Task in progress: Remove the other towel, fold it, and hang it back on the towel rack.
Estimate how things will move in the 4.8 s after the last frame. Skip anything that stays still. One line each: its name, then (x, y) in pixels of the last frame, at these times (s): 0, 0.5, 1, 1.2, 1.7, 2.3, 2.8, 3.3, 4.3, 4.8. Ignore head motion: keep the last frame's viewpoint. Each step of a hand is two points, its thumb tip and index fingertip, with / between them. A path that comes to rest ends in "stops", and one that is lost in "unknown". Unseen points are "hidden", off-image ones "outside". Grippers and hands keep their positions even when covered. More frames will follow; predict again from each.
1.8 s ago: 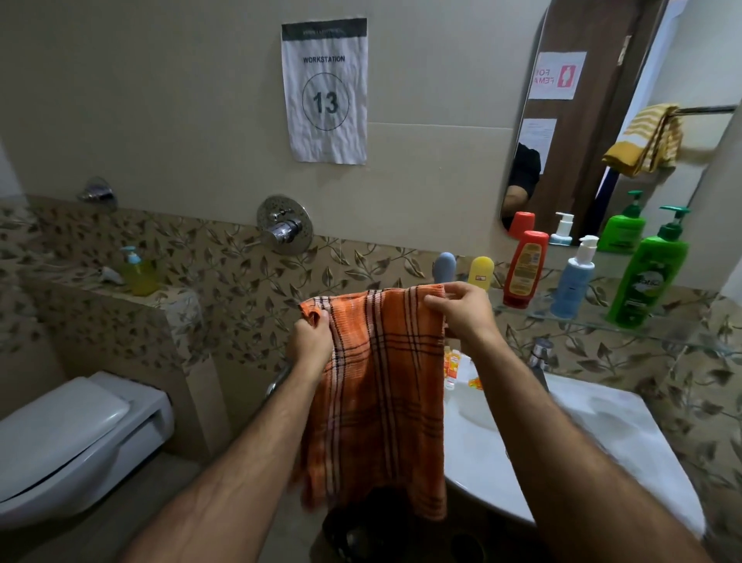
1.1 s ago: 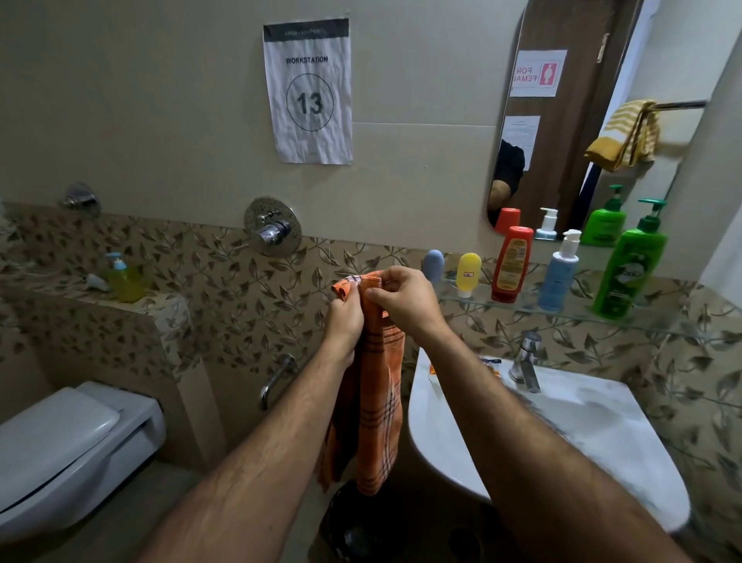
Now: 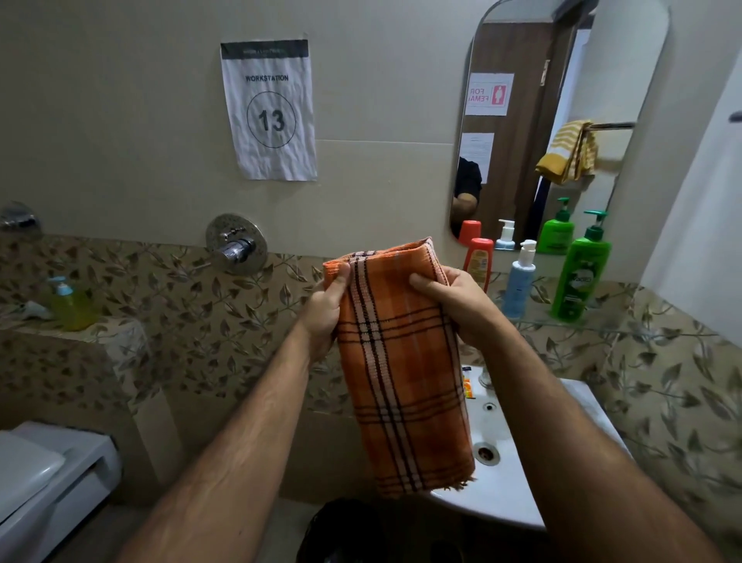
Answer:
orange plaid towel: (402, 366) (412, 360) (460, 317) (506, 294) (652, 246) (715, 176) outside outside outside outside
left hand: (349, 266)/(371, 283) (387, 261)/(398, 272) (438, 252)/(441, 257) (493, 231)/(498, 227) (635, 187)/(629, 193) (715, 112)/(720, 104) outside outside outside outside
right hand: (410, 281)/(404, 274) (449, 258)/(439, 262) (503, 210)/(503, 209) (543, 249)/(546, 232) (699, 181)/(711, 171) outside outside outside outside outside

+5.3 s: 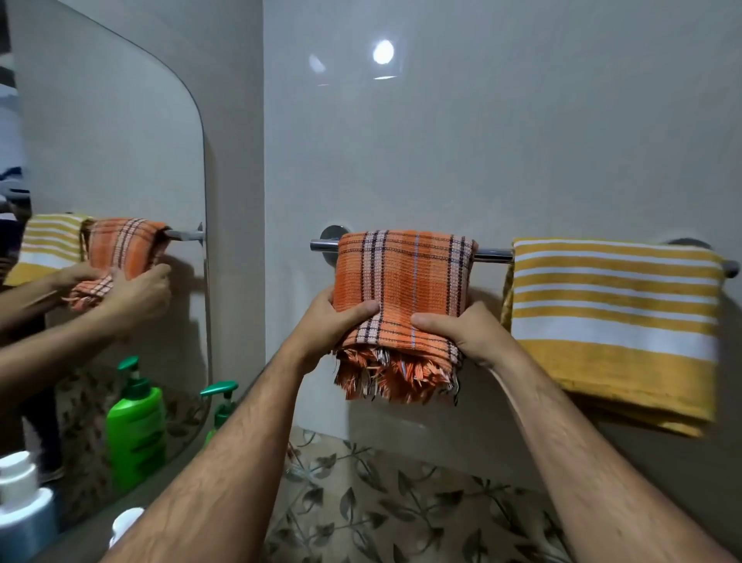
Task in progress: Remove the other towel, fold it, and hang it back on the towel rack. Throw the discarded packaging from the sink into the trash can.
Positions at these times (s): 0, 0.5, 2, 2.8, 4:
left hand: (383, 305)/(373, 290) (357, 332)/(352, 332) outside outside unknown
right hand: (411, 323)/(412, 304) (436, 329)/(435, 347) outside outside outside

